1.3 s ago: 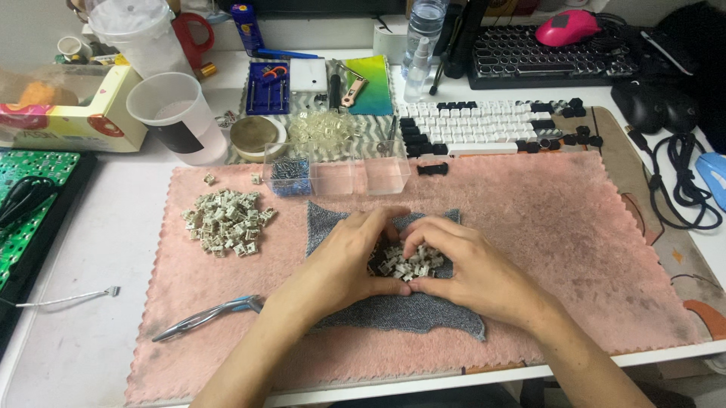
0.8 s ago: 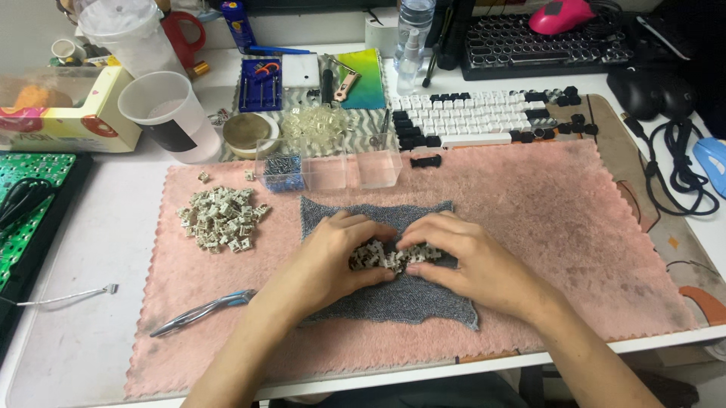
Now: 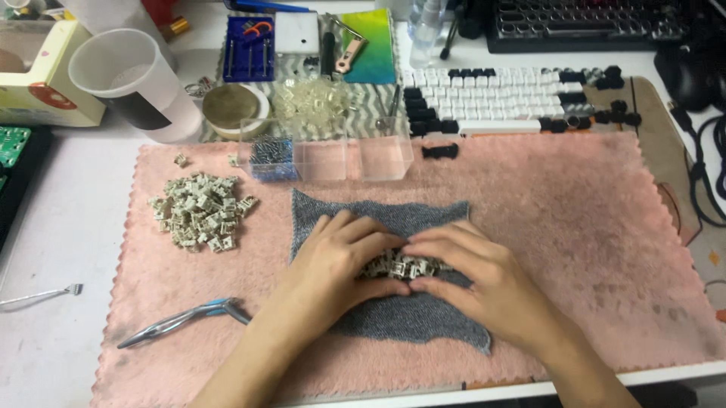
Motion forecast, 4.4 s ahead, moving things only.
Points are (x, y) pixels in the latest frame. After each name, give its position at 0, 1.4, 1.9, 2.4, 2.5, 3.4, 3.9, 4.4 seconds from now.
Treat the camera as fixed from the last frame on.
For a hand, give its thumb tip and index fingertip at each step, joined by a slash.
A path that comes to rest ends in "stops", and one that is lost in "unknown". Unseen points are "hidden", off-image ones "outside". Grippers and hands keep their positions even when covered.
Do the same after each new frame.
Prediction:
grey cloth: (388, 283) (384, 255) (390, 244) (389, 240) (392, 238) (389, 247) (386, 237) (389, 228)
handful of white switch housings: (402, 265) (386, 268) hidden hidden hidden hidden hidden hidden
left hand: (410, 299)/(403, 251) (302, 296)/(299, 301) (305, 241)/(303, 237) (314, 293)/(358, 241) (315, 294)/(370, 231) (357, 289)/(368, 258) (349, 255)/(346, 246) (345, 232)/(329, 229)
right hand: (415, 291)/(404, 257) (477, 293)/(456, 278) (468, 241)/(458, 228) (466, 254)/(426, 232) (476, 258)/(420, 231) (422, 291)/(413, 250) (437, 255)/(426, 244) (444, 257)/(438, 223)

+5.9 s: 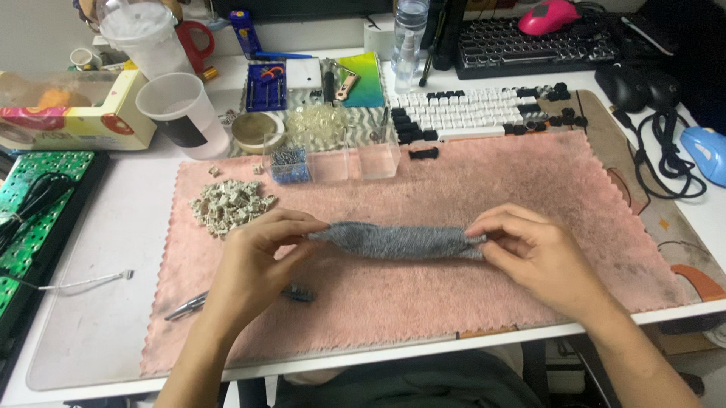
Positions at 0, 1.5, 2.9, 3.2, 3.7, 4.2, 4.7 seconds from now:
grey cloth: (399, 241) (398, 227) (398, 207) (403, 253) (395, 202) (396, 257) (392, 226)
left hand: (322, 250)/(329, 235) (316, 249)/(319, 236) (312, 236)/(315, 218) (316, 234)/(317, 225) (313, 234)/(313, 225) (307, 236)/(308, 226) (298, 234)/(297, 223)
right hand: (484, 255)/(467, 243) (486, 249)/(475, 226) (491, 258)/(485, 244) (490, 240)/(483, 225) (488, 247)/(484, 238) (492, 249)/(482, 236) (494, 232)/(485, 219)

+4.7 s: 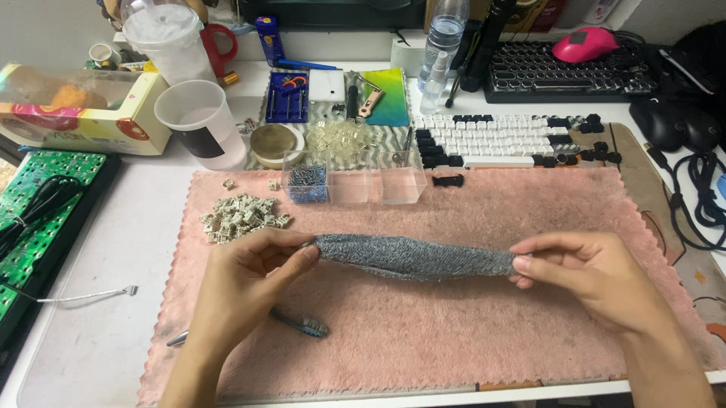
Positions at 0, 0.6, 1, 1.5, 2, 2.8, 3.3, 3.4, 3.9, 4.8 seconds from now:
grey cloth: (413, 258) (414, 257) (430, 266) (429, 244) (415, 280) (420, 243) (410, 254) (412, 258) (422, 249) (424, 253)
left hand: (314, 262)/(314, 249) (300, 262)/(302, 248) (311, 266)/(315, 252) (303, 253)/(304, 242) (304, 300)/(304, 297) (302, 269)/(305, 270) (301, 270)/(299, 271) (302, 270)/(303, 271) (308, 269)/(309, 272) (310, 275)/(310, 278)
right hand: (521, 272)/(511, 257) (535, 271)/(524, 252) (551, 269)/(538, 253) (548, 253)/(533, 236) (530, 290)/(525, 286) (533, 253)/(525, 257) (531, 273)/(516, 264) (531, 265)/(519, 253) (531, 267)/(518, 253) (535, 262)/(529, 250)

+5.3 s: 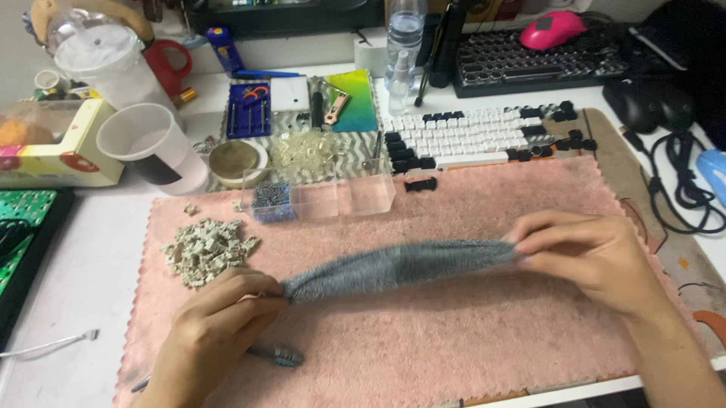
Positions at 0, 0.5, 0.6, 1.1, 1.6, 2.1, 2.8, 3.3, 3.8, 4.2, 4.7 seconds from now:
grey cloth: (397, 265) (388, 273) (387, 284) (389, 282) (393, 283) (395, 295) (394, 313) (402, 298) (406, 302) (395, 315) (395, 315)
handful of white switch housings: hidden hidden hidden (384, 265) (387, 267) (385, 292) (383, 287) (392, 283) (385, 286) (379, 286) (379, 286)
left hand: (278, 314)/(283, 316) (280, 310)/(281, 314) (280, 311)/(279, 314) (299, 322)/(301, 302) (346, 298)/(346, 272) (356, 341)/(344, 338) (332, 333)/(333, 314) (371, 304)/(375, 289) (387, 339)/(370, 276) (364, 319)/(357, 278) (374, 319)/(361, 273)
right hand: (516, 279)/(503, 268) (502, 285)/(488, 278) (502, 281)/(489, 274) (493, 295)/(479, 289) (442, 295)/(419, 270) (453, 328)/(451, 323) (458, 343)/(445, 318) (488, 298)/(462, 281) (474, 290)/(447, 263) (450, 299)/(439, 288) (431, 314)/(415, 259)

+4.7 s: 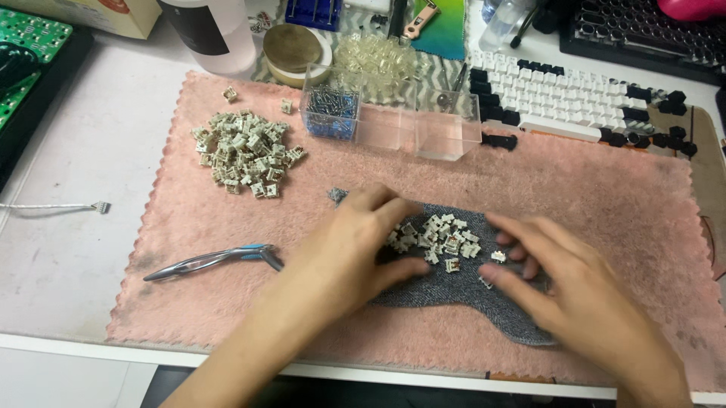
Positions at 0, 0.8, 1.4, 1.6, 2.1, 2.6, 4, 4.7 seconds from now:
grey cloth: (440, 270) (440, 270) (440, 270) (440, 270) (440, 270) (440, 270) (500, 258) (651, 280)
handful of white switch housings: (438, 238) (451, 248) (449, 245) (425, 223) (289, 177) (276, 178) hidden hidden
left hand: (426, 272)/(424, 219) (446, 283)/(442, 232) (430, 275)/(444, 237) (400, 253)/(421, 218) (303, 214)/(305, 163) (267, 248)/(255, 251) (483, 231)/(460, 203) (603, 333)/(575, 314)
right hand: (485, 282)/(478, 220) (452, 286)/(445, 215) (465, 271)/(443, 236) (436, 254)/(414, 217) (338, 203)/(320, 150) (382, 221)/(377, 214) (608, 238)/(597, 229) (651, 152)/(648, 154)

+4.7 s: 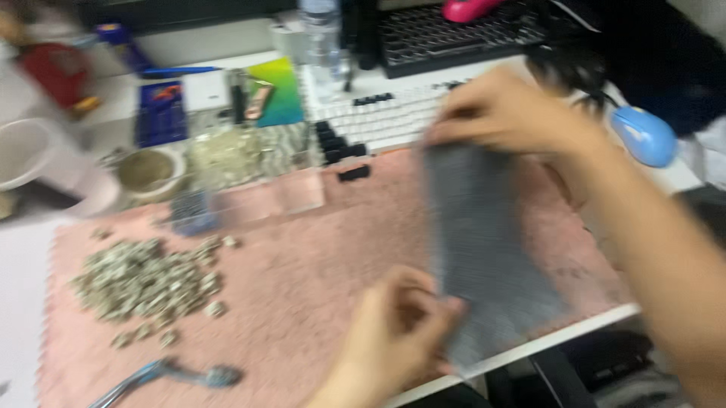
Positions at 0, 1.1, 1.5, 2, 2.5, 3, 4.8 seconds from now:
grey cloth: (482, 247) (444, 252) (434, 237) (437, 248) (450, 248) (443, 234) (443, 234)
left hand: (456, 311)/(436, 303) (431, 296)/(421, 264) (432, 292)/(427, 244) (407, 281)/(395, 273) (420, 281)/(402, 264) (381, 292)/(372, 275) (311, 91)/(444, 95)
right hand: (434, 147)/(441, 147) (501, 273)/(520, 271) (442, 246)/(447, 192) (458, 217)/(466, 209) (496, 196)/(499, 188) (461, 249)/(452, 202) (263, 145)/(250, 131)

